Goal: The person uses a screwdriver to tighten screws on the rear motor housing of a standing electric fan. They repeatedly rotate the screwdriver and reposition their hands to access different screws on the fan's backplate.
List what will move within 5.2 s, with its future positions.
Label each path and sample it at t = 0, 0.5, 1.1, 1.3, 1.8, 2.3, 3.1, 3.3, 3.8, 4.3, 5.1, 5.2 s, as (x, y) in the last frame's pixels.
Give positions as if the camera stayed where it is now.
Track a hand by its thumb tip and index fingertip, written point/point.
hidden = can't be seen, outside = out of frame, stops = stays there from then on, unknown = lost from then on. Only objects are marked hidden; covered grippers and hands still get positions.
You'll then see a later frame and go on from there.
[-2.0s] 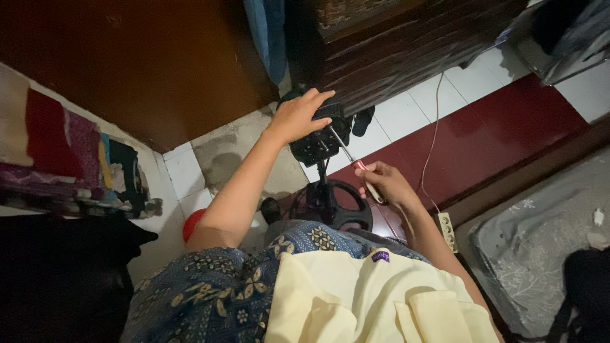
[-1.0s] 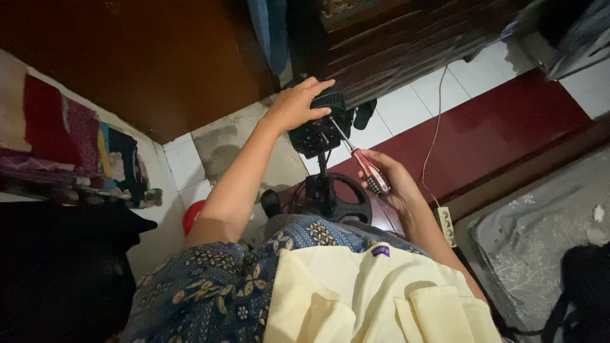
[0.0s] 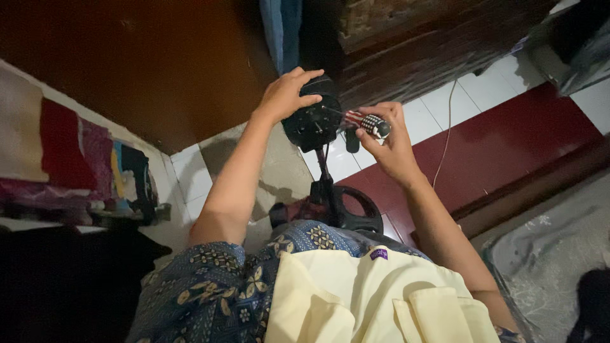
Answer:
red-handled screwdriver: (354, 117) (324, 89) (306, 78) (301, 82) (300, 91) (297, 88) (295, 86) (295, 88) (294, 89) stops
black standing fan: (313, 122) (290, 107) (278, 100) (274, 100) (271, 97) (266, 97) stops
left hand: (318, 102)/(320, 71) (293, 84)/(294, 57) (281, 76)/(282, 51) (274, 75)/(277, 52) (272, 73)/(273, 49) (263, 68)/(251, 59) (261, 70)/(247, 72) stops
right hand: (355, 132)/(361, 109) (324, 94)/(354, 85) (313, 88)/(325, 63) (310, 93)/(320, 70) (313, 111)/(312, 88) (306, 104)/(308, 83) (310, 102)/(310, 77) (309, 105)/(310, 82) (307, 106)/(311, 86) (294, 94)/(320, 86) (290, 106)/(311, 89) (294, 102)/(317, 94)

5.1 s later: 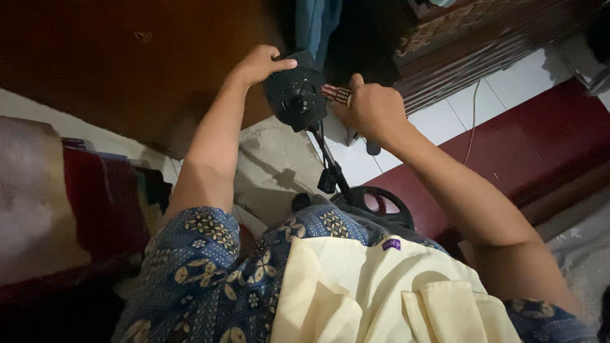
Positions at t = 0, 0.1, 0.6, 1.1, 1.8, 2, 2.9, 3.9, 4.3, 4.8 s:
red-handled screwdriver: (330, 91) (332, 89) (326, 87) (329, 86) (328, 83) (327, 85) (327, 86) (330, 85) (327, 81) (326, 79)
right hand: (333, 106)/(354, 87) (336, 101)/(359, 92) (337, 102)/(329, 86) (335, 100)/(334, 83) (335, 96)/(336, 79) (330, 86)/(349, 75) (341, 103)/(334, 81) (333, 80)/(350, 71) (334, 94)/(339, 74) (336, 94)/(329, 76)

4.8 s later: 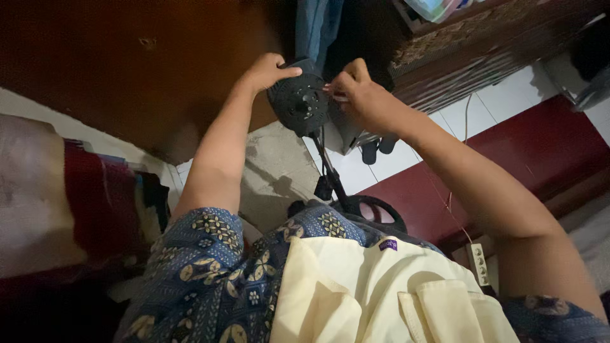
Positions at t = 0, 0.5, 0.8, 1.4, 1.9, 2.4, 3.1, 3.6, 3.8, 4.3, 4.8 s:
red-handled screwdriver: (330, 89) (338, 89) (330, 91) (340, 91) (342, 90) (334, 100) (341, 111) (332, 118) (326, 123) stops
black standing fan: (299, 104) (298, 105) (298, 105) (299, 104) (299, 102) (301, 103) (302, 105) (305, 99) (308, 101) (313, 103) (313, 99)
left hand: (298, 75)/(282, 73) (294, 75)/(277, 75) (296, 75)/(280, 73) (296, 74)/(280, 72) (297, 72)/(281, 69) (301, 74)/(281, 73) (297, 75)/(284, 76) (293, 70)/(288, 64) (297, 72)/(292, 66) (302, 74)/(295, 70) (304, 70)/(297, 66)
right hand: (340, 104)/(333, 86) (341, 89)/(361, 73) (345, 104)/(328, 89) (359, 102)/(349, 82) (358, 81)/(363, 93) (332, 109)/(337, 94) (349, 126)/(355, 112) (341, 137)/(347, 127) (333, 140)/(339, 127) (327, 138)/(334, 121) (325, 137)/(333, 124)

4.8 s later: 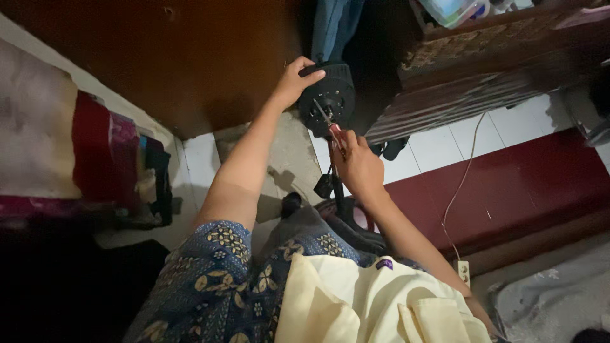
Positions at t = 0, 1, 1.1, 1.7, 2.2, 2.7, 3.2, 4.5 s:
red-handled screwdriver: (335, 130) (344, 135) (346, 134) (348, 141) (351, 143) (352, 144) (357, 147) (362, 151)
black standing fan: (327, 105) (331, 115) (332, 113) (332, 123) (332, 127) (334, 127) (338, 129) (346, 130)
left hand: (323, 74)/(317, 69) (330, 86)/(325, 74) (331, 86)/(334, 68) (346, 95)/(342, 75) (352, 99)/(350, 82) (355, 97)/(350, 84) (359, 97)/(353, 86) (364, 97)/(355, 82)
right hand: (333, 147)/(343, 135) (349, 152)/(358, 137) (350, 153)/(360, 137) (353, 157)/(357, 143) (356, 162)/(360, 147) (357, 161)/(362, 147) (361, 164)/(368, 149) (364, 168)/(372, 152)

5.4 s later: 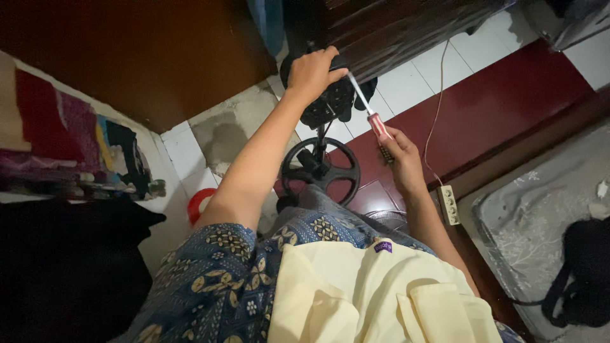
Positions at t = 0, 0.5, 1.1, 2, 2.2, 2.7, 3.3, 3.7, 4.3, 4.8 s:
red-handled screwdriver: (375, 120) (386, 130) (334, 90) (262, 35) (253, 18) outside (222, 25) (219, 29) (217, 27) (212, 22)
black standing fan: (327, 100) (325, 101) (305, 87) (228, 38) (220, 22) outside outside outside stops
left hand: (346, 72)/(334, 56) (341, 71)/(330, 57) (323, 56)/(310, 39) outside outside outside outside stops
right hand: (385, 137)/(377, 131) (374, 149)/(379, 141) (318, 100)/(317, 108) (242, 48)/(244, 49) (235, 32)/(237, 34) (220, 3)/(227, 9) (224, 39)/(230, 36) (220, 40)/(226, 34) (220, 40)/(227, 32) (216, 36)/(220, 24)

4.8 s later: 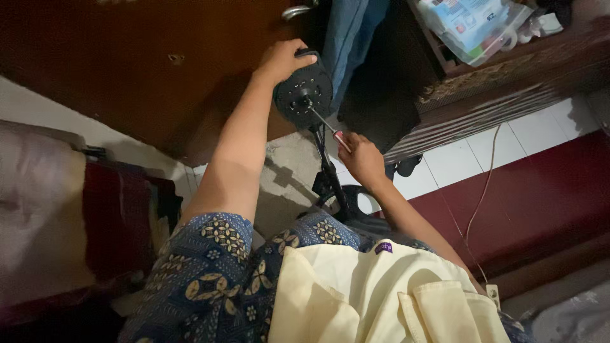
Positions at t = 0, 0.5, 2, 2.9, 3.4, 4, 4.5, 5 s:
red-handled screwdriver: (337, 135) (338, 135) (336, 124) hidden hidden (344, 117) (338, 114) (337, 112)
black standing fan: (303, 95) (302, 95) (308, 97) (322, 96) stops
left hand: (314, 59)/(305, 48) (314, 59)/(305, 48) (318, 60)/(309, 49) (336, 63)/(325, 53) (337, 62)/(326, 51) stops
right hand: (340, 148)/(344, 137) (343, 148)/(345, 134) (343, 136)/(350, 125) (329, 112)/(336, 114) (333, 109)/(338, 104) (332, 116)/(341, 113) (332, 112)/(336, 110) (331, 113)/(337, 108)

